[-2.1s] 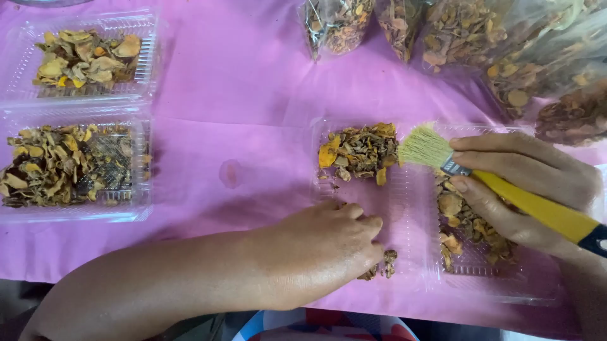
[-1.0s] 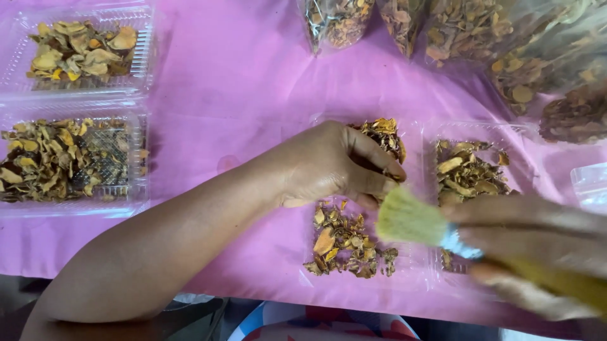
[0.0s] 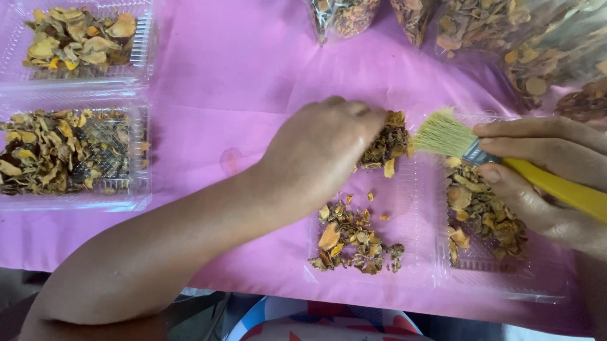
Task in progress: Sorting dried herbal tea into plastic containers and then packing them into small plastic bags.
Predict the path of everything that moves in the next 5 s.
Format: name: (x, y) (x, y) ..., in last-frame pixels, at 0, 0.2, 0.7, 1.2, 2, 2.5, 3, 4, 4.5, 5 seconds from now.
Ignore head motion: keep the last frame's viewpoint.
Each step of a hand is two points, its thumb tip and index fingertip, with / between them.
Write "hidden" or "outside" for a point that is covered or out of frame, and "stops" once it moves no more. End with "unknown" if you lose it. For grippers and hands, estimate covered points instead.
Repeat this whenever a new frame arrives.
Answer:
yellow-handled paintbrush: (512, 166) (512, 168) (510, 172) (509, 176) (513, 178) (511, 181) (509, 179) (533, 167) (514, 169) (516, 166)
pinch of dried herb pieces: hidden hidden hidden hidden hidden hidden hidden (394, 150) (379, 125) hidden
left hand: (348, 144)/(363, 144) (372, 221)/(386, 218) (357, 271)/(370, 270) (363, 249)/(372, 257) (356, 252)/(374, 261) (357, 245)/(371, 255) (366, 256)/(363, 270) (391, 153)/(401, 142) (369, 127)/(360, 134) (384, 207)/(409, 193)
right hand: (485, 168)/(478, 143) (484, 169)/(478, 148) (480, 169)/(475, 151) (471, 170)/(471, 153) (472, 168)/(471, 153) (471, 171)/(470, 156) (473, 174)/(466, 155) (513, 168)/(508, 143) (473, 160)/(470, 146) (463, 147)/(471, 134)

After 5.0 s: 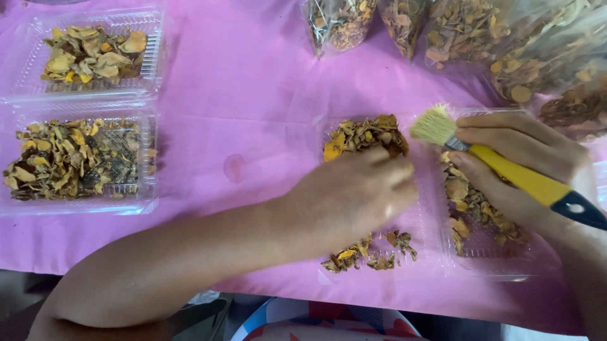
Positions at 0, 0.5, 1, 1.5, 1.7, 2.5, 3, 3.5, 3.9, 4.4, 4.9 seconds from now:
yellow-handled paintbrush: (503, 169) (561, 157) (515, 205) (507, 206) (508, 206) (501, 229) (504, 195) (496, 192) (494, 192) (493, 197) (504, 203)
pinch of dried herb pieces: hidden hidden hidden hidden hidden (386, 194) (369, 146) hidden hidden hidden hidden
pinch of herbs with oval orange slice: (331, 238) (331, 238) (331, 238) (331, 238) (331, 238) (331, 238) (331, 238) (331, 238) (331, 238) (348, 226) (362, 217)
left hand: (380, 210)/(403, 196) (369, 250)/(387, 252) (339, 260)/(364, 271) (327, 265)/(333, 280) (333, 254)/(341, 276) (387, 207)/(395, 197) (359, 153)/(380, 146) (325, 143)/(350, 141) (357, 182)/(365, 182) (330, 257)/(345, 266) (338, 233)/(341, 237)
right hand: (452, 152)/(459, 139) (523, 160)/(587, 139) (481, 212)/(467, 198) (468, 204)/(460, 184) (470, 219)/(457, 190) (482, 245)/(463, 210) (487, 201)/(473, 177) (470, 192)/(461, 177) (465, 193)/(458, 176) (459, 195)/(450, 180) (484, 210)/(474, 183)

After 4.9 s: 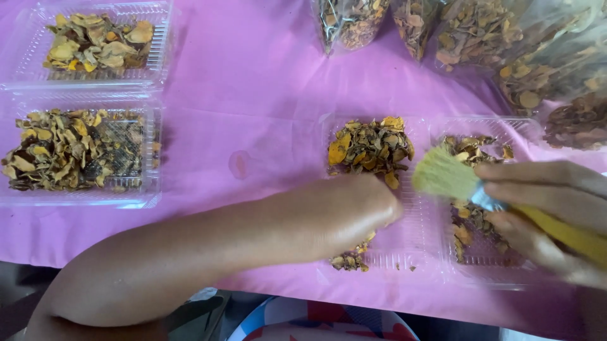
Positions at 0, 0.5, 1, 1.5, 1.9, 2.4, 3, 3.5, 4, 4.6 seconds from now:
yellow-handled paintbrush: (517, 208) (503, 256) (497, 265) (524, 194) (514, 182) (506, 195) (498, 217) (496, 213) stops
pinch of herbs with oval orange slice: (372, 219) (387, 210) (397, 199) (396, 173) (383, 158) (366, 136) stops
left hand: (347, 234)/(352, 238) (397, 211)/(411, 196) (401, 193)/(417, 182) (408, 164)/(416, 156) (362, 146)/(403, 121) (381, 216)/(390, 209) (339, 262)/(354, 272) (343, 251)/(352, 267) (328, 249)/(338, 269) (338, 254)/(336, 258)
right hand: (496, 216)/(487, 187) (487, 268)/(475, 234) (482, 266)/(471, 226) (522, 204)/(513, 175) (492, 188)/(491, 158) (476, 199)/(473, 176) (449, 211)/(448, 188) (452, 211)/(449, 188) (445, 209)/(447, 186) (469, 210)/(460, 182)

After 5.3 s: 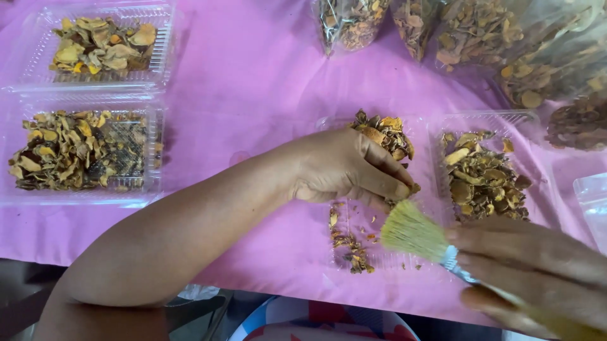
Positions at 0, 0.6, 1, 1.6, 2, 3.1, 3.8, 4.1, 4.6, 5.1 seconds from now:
yellow-handled paintbrush: (488, 282) (512, 187) (509, 188) (504, 198) (497, 197) (498, 196) (498, 200) (497, 200) (497, 257) (514, 182)
pinch of dried herb pieces: (404, 193) (388, 137) (394, 147) hidden hidden hidden hidden hidden hidden hidden
pinch of dried herb pieces: hidden hidden hidden hidden hidden hidden hidden hidden (391, 198) (398, 166)
left hand: (401, 193)/(412, 187) (395, 145)/(404, 125) (389, 147)/(396, 140) (366, 239)/(373, 244) (337, 249)/(348, 250) (349, 291)/(364, 306) (342, 269)/(356, 286) (350, 262)/(355, 278) (399, 196)/(409, 189) (400, 165)/(409, 157)
right hand: (485, 301)/(468, 236) (491, 192)/(489, 162) (487, 189)/(490, 164) (478, 195)/(474, 173) (462, 187)/(460, 170) (455, 183)/(460, 166) (456, 182)/(460, 166) (456, 184)/(459, 165) (507, 235)/(486, 196) (500, 192)/(497, 156)

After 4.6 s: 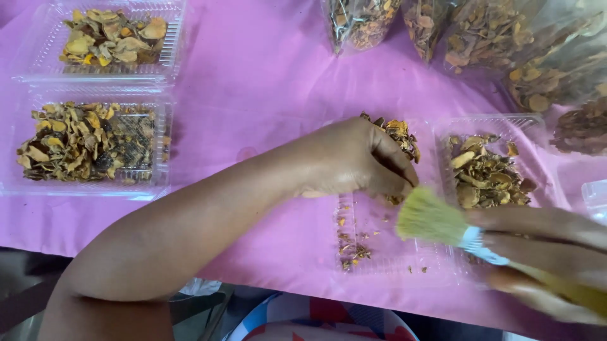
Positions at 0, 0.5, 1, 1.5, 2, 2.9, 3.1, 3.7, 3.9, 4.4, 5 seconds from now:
yellow-handled paintbrush: (503, 258) (522, 183) (519, 184) (517, 207) (459, 179) (395, 207) (466, 185) (459, 220) (460, 216) (409, 196) (516, 122)
pinch of dried herb pieces: (398, 196) (406, 165) (399, 159) hidden hidden hidden hidden hidden hidden hidden hidden
left hand: (407, 195)/(417, 188) (409, 163)/(417, 156) (383, 155)/(416, 149) (363, 133)/(413, 112) (314, 119)/(343, 119) (322, 125)/(335, 128) (333, 126)/(344, 138) (332, 126)/(338, 137) (330, 125)/(344, 136) (320, 126)/(333, 133) (320, 119)/(337, 122)
right hand: (513, 236)/(493, 197) (507, 193)/(505, 158) (494, 186)/(499, 164) (513, 211)/(498, 189) (386, 202)/(387, 208) (356, 224)/(351, 227) (407, 215)/(401, 215) (422, 244)/(418, 246) (404, 231)/(398, 232) (366, 210)/(359, 203) (447, 123)/(446, 124)

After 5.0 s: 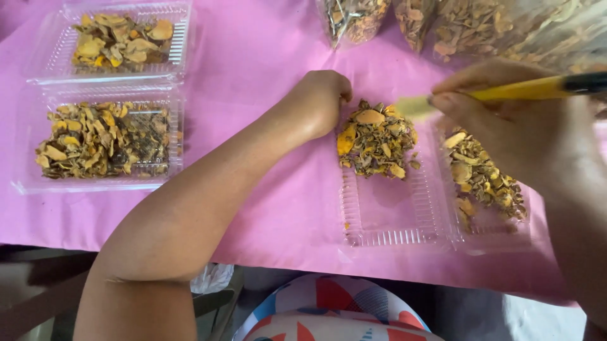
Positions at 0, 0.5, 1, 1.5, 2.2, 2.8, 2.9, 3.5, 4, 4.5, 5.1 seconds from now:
yellow-handled paintbrush: (498, 94) (475, 93) (422, 99) (458, 159) (428, 180) (392, 190) (397, 191) (538, 189) (508, 129) (572, 174) (525, 123)
clear plastic clamshell container of dried herbs: (437, 172) (437, 172) (437, 172) (435, 175) (411, 184) (370, 178) (373, 179) (374, 174) (389, 152) (391, 151) (391, 156)
left hand: (319, 108)/(335, 110) (322, 105)/(343, 115) (326, 118)/(344, 107) (311, 113)/(326, 112) (303, 104)/(312, 113) (334, 135)/(356, 122) (333, 137)/(348, 146) (319, 228)/(341, 239) (355, 220)/(364, 228) (366, 225)/(374, 226) (362, 222)/(371, 228)
right hand: (438, 99)/(436, 100) (424, 95)/(423, 98) (376, 103)/(384, 98) (398, 155)/(388, 146) (402, 178)/(413, 167) (380, 182)/(350, 173) (385, 168)/(353, 170) (494, 176)/(485, 162) (466, 127)/(467, 115) (528, 156)/(522, 153) (494, 125)/(492, 119)

